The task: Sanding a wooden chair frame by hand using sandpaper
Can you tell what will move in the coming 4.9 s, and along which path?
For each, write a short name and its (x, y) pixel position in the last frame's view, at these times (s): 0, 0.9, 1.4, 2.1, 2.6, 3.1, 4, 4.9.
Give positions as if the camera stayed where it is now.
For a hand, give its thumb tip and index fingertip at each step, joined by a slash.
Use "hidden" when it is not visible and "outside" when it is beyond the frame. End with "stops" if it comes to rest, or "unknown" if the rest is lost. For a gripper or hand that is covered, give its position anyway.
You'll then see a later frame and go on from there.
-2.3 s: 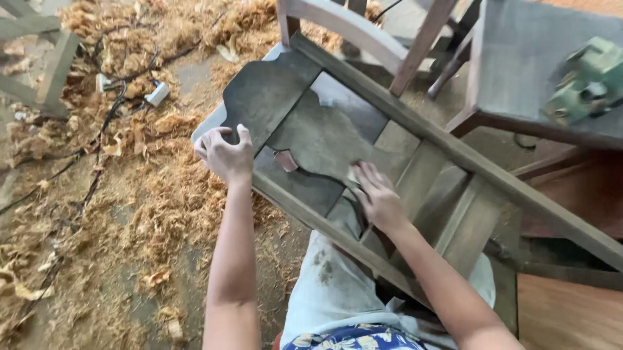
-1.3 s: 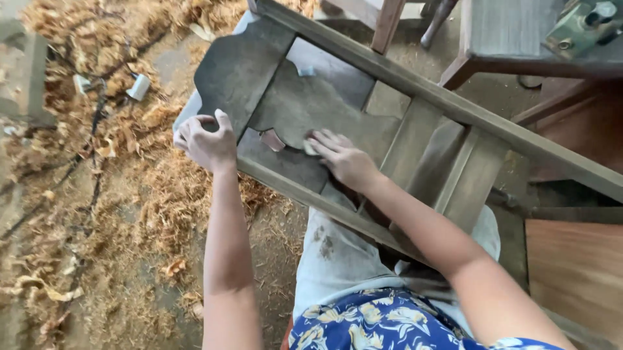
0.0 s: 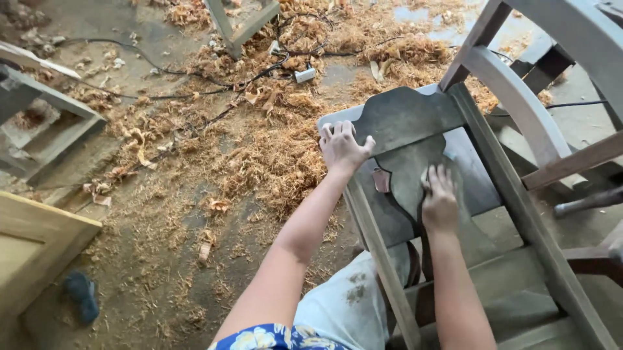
small folded piece of sandpaper: (427, 178) (450, 199) (447, 199) (455, 194) (436, 170) (434, 188) (405, 180) (418, 187)
right hand: (426, 183)/(431, 166) (449, 201)/(457, 187) (441, 202)/(453, 188) (457, 205)/(459, 182) (435, 177)/(440, 161) (435, 201)/(438, 180) (404, 188)/(409, 169) (419, 200)/(422, 178)

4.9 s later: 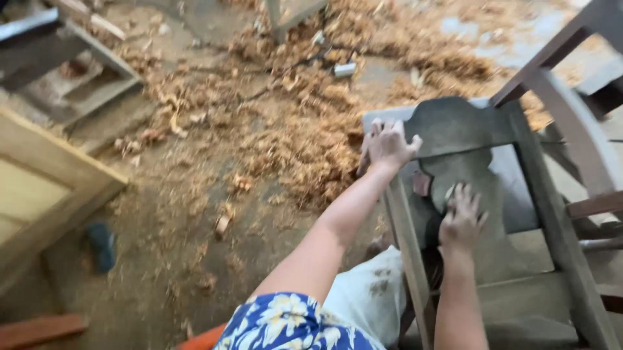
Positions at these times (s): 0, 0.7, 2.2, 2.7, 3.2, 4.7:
small folded piece of sandpaper: (452, 193) (442, 197) (479, 197) (480, 201) (471, 172) (441, 250)
left hand: (415, 137)/(399, 130) (417, 136)/(400, 137) (420, 133)/(403, 135) (416, 134)/(401, 138) (401, 133)/(390, 135) (405, 146)/(394, 147)
right hand: (450, 207)/(458, 185) (442, 210)/(449, 189) (475, 208)/(485, 190) (473, 214)/(489, 194) (462, 184)/(480, 168) (434, 266)/(447, 246)

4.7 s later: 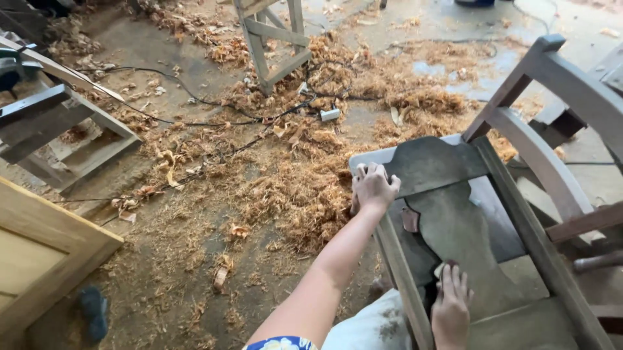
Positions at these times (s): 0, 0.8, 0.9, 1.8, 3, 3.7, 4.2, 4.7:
small folded piece of sandpaper: (441, 271) (425, 230) (427, 236) (452, 219) (481, 221) (489, 264) (444, 259) (435, 270)
right hand: (437, 288)/(446, 267) (424, 237)/(429, 219) (427, 245)/(431, 226) (431, 225)/(455, 211) (471, 227)/(481, 212) (485, 269)/(492, 251) (437, 262)/(449, 243) (424, 291)/(439, 261)

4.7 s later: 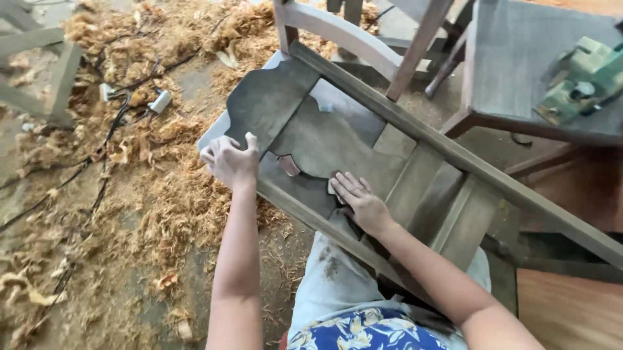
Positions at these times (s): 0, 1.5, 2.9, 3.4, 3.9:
small folded piece of sandpaper: (334, 189) (342, 174) hidden hidden hidden
left hand: (250, 137)/(239, 148) (254, 119)/(248, 131) unknown
right hand: (336, 211)/(332, 180) (350, 183)/(339, 165) (339, 144)/(338, 128) (333, 145)/(353, 121) (330, 172)/(361, 136)

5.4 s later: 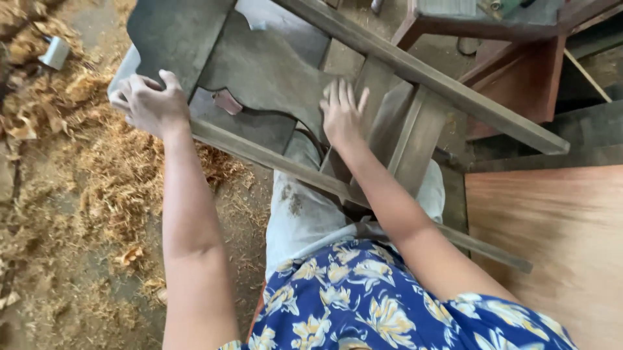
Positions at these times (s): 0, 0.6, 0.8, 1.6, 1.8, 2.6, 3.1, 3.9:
small folded piece of sandpaper: (328, 94) (339, 92) (326, 117) (268, 117) (237, 99) (273, 112) (306, 112) (295, 122)
right hand: (320, 106)/(334, 86) (338, 103)/(341, 82) (324, 125)/(328, 106) (277, 128)/(260, 115) (259, 109)/(233, 105) (279, 124)/(265, 113) (311, 121)/(297, 107) (296, 128)/(289, 109)

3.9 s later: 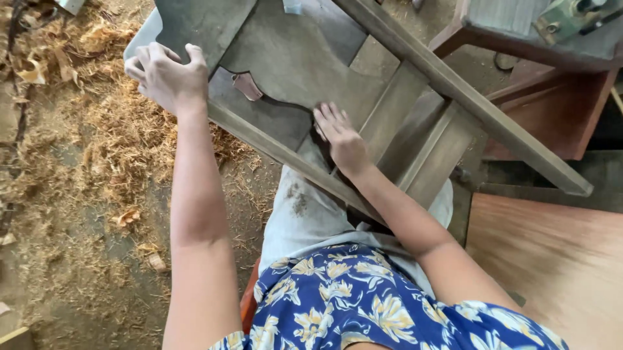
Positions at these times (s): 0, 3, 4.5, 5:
small folded piece of sandpaper: (320, 124) (333, 124) (312, 126) (329, 140)
left hand: (188, 48)/(179, 62) (217, 55)/(184, 56) (226, 64)/(190, 63) (212, 58)/(176, 57)
right hand: (320, 130)/(317, 109) (338, 127)/(326, 114) (315, 133)/(305, 114) (328, 156)/(323, 124)

